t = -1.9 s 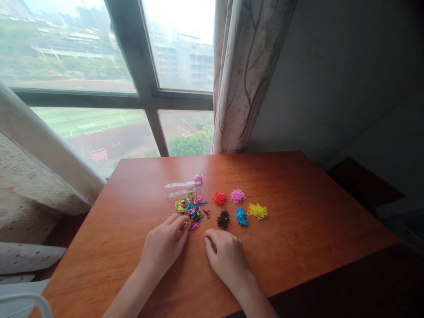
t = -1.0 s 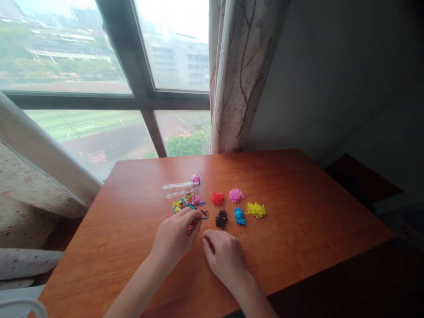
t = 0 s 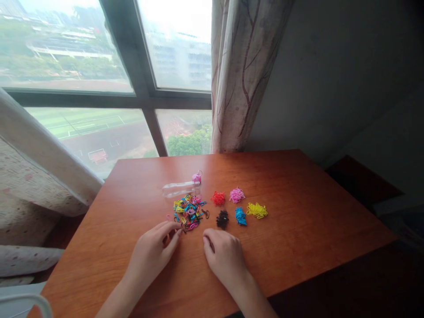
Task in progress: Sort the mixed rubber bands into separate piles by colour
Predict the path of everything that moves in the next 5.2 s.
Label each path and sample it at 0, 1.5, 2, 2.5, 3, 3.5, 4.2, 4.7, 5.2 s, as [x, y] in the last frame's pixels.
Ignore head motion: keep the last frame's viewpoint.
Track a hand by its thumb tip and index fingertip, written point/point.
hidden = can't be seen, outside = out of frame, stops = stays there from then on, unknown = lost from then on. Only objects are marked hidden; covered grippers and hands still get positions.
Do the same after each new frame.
blue rubber band: hidden hidden [189, 215] [189, 215] [206, 214] [243, 218] hidden hidden hidden
right hand: [209, 239]/[204, 242] [192, 211]/[190, 213] [194, 216]/[191, 217] [193, 215]/[190, 216] [212, 213]/[208, 215] [249, 222]/[247, 227] [219, 233]/[214, 238] [207, 240]/[204, 246] [207, 240]/[203, 245]

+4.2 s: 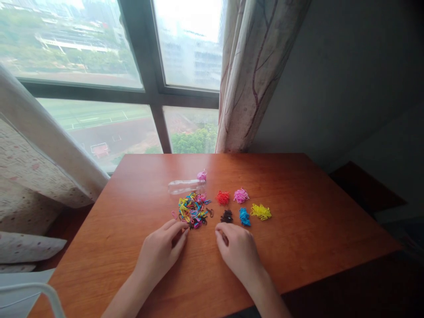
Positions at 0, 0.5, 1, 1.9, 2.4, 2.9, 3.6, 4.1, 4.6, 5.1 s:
black rubber band: hidden hidden hidden [187, 225] [222, 221] [222, 221] hidden hidden hidden hidden
left hand: [186, 231]/[189, 229] [188, 231]/[191, 230] [187, 230]/[188, 230] [184, 227]/[186, 226] [216, 226]/[217, 230] [214, 224]/[216, 227] [188, 235]/[192, 234] stops
right hand: [223, 231]/[218, 236] [211, 238]/[207, 243] [211, 238]/[207, 242] [210, 240]/[206, 243] [213, 252]/[210, 260] [212, 252]/[209, 258] [207, 239]/[202, 238] [204, 236]/[201, 237] [207, 240]/[204, 244] [200, 242]/[196, 242]

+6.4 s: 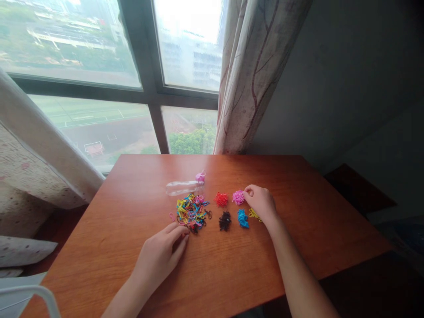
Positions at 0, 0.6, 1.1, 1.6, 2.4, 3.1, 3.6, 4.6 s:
red rubber band: hidden hidden hidden hidden hidden [193, 220] [218, 197] [220, 197]
left hand: [185, 237]/[189, 238] [184, 234]/[188, 234] [186, 227]/[188, 222] [187, 226]/[189, 228] [185, 228]/[188, 227] [189, 223]/[189, 224] [215, 201]/[214, 204] [219, 198]/[218, 199]
right hand: [246, 193]/[245, 195] [223, 223]/[220, 228] [210, 243]/[207, 249] [211, 243]/[207, 250] [210, 244]/[207, 250] stops

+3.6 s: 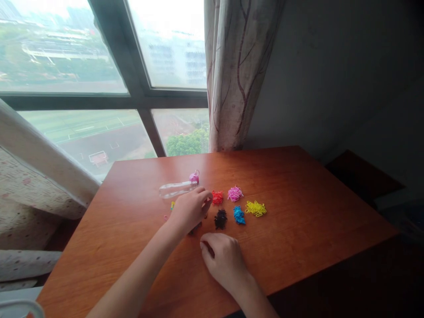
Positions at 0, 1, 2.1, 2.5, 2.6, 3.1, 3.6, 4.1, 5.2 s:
pink rubber band: hidden hidden hidden hidden hidden [195, 225] [237, 193] [240, 190] hidden
left hand: [209, 200]/[209, 203] [213, 197]/[213, 198] [179, 235]/[184, 233] [179, 235]/[183, 235] [179, 235]/[183, 235] [179, 235]/[184, 235] [178, 236]/[184, 235] [179, 236]/[184, 236] [179, 224]/[182, 224]
right hand: [207, 245]/[202, 248] [207, 245]/[202, 247] [206, 237]/[203, 243] [201, 230]/[198, 228] [200, 229]/[198, 226] [199, 228]/[197, 230] [238, 196]/[238, 198] [243, 191]/[243, 192] [205, 242]/[201, 247]

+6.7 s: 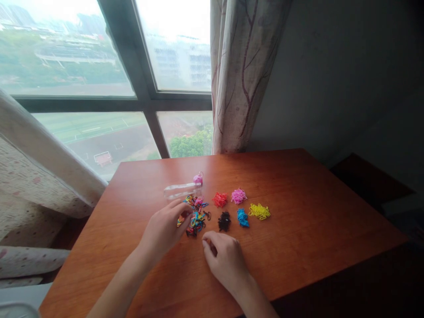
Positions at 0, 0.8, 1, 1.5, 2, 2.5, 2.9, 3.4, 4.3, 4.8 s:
blue rubber band: [192, 210] [203, 234] [213, 228] hidden hidden hidden hidden hidden hidden hidden
yellow rubber band: hidden hidden hidden hidden hidden hidden hidden hidden [179, 226] [197, 239]
left hand: [188, 215]/[191, 217] [195, 234]/[198, 238] [206, 227]/[209, 231] [244, 216]/[245, 218] [219, 217]/[220, 221] [189, 237]/[192, 237] [187, 236]/[192, 235] [175, 224]/[176, 223] [176, 228]/[178, 230] [187, 241]/[193, 242]
right hand: [208, 242]/[204, 247] [211, 238]/[207, 239] [214, 249]/[209, 255] [217, 259]/[209, 260] [214, 254]/[210, 261] [207, 242]/[203, 247] [206, 244]/[204, 249] [207, 244]/[203, 249] [207, 244]/[203, 250] [204, 243]/[199, 240]

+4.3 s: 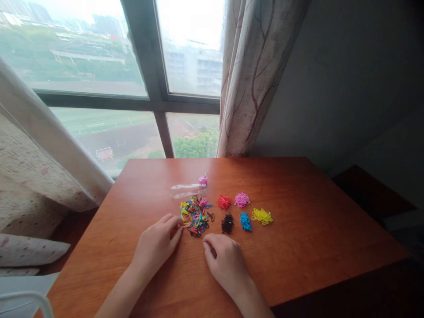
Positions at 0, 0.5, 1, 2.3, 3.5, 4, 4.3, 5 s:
yellow rubber band: [184, 225] [200, 239] [232, 225] hidden hidden hidden hidden hidden
red rubber band: hidden hidden hidden hidden [189, 231] [198, 237] stops
black rubber band: hidden hidden hidden hidden hidden hidden [198, 229] [224, 221]
left hand: [181, 227]/[182, 229] [191, 240]/[196, 241] [191, 238]/[196, 237] [188, 236]/[191, 234] [185, 232]/[186, 233] [192, 233]/[194, 234] [195, 231]/[197, 234] [216, 221]/[218, 226]
right hand: [210, 244]/[206, 250] [207, 243]/[203, 240] [239, 230]/[236, 230] [216, 243]/[212, 249] [216, 245]/[212, 250] [214, 245]/[209, 243] [214, 246]/[209, 249] [215, 247]/[212, 253]

